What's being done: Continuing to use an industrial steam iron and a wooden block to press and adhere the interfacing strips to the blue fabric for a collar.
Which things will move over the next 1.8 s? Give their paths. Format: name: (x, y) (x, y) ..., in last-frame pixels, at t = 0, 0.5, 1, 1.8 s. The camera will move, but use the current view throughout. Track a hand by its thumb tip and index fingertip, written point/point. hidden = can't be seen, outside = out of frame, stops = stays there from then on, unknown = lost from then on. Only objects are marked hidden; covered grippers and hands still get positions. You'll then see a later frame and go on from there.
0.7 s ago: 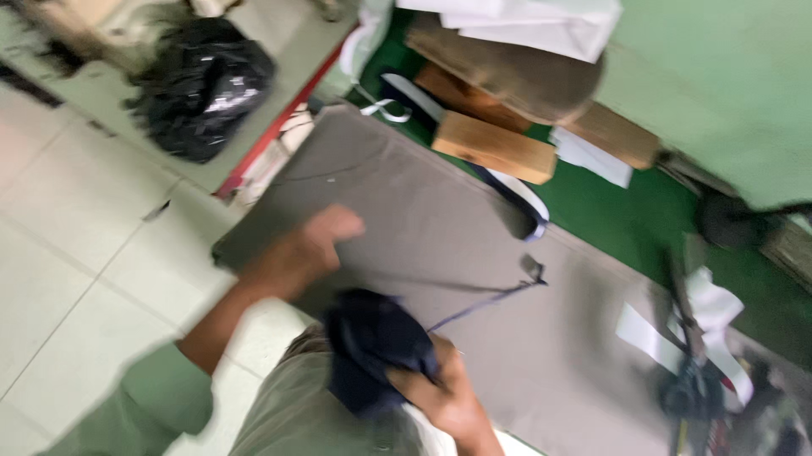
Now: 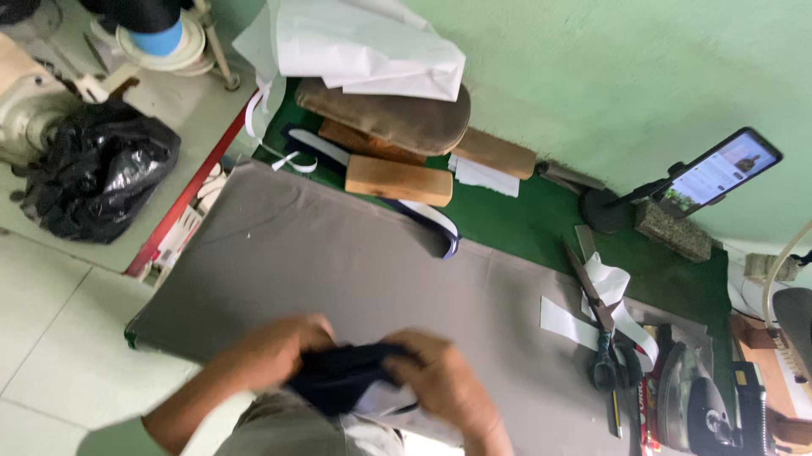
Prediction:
navy blue fabric bundle: (351, 376) (371, 305) (496, 246) (533, 155)
left hand: (311, 350)/(326, 357) (333, 316)/(344, 294) (350, 347)/(352, 319) (137, 186)/(85, 153)
right hand: (385, 362)/(375, 350) (367, 330)/(372, 332) (479, 265)/(494, 258) (409, 343)/(419, 327)

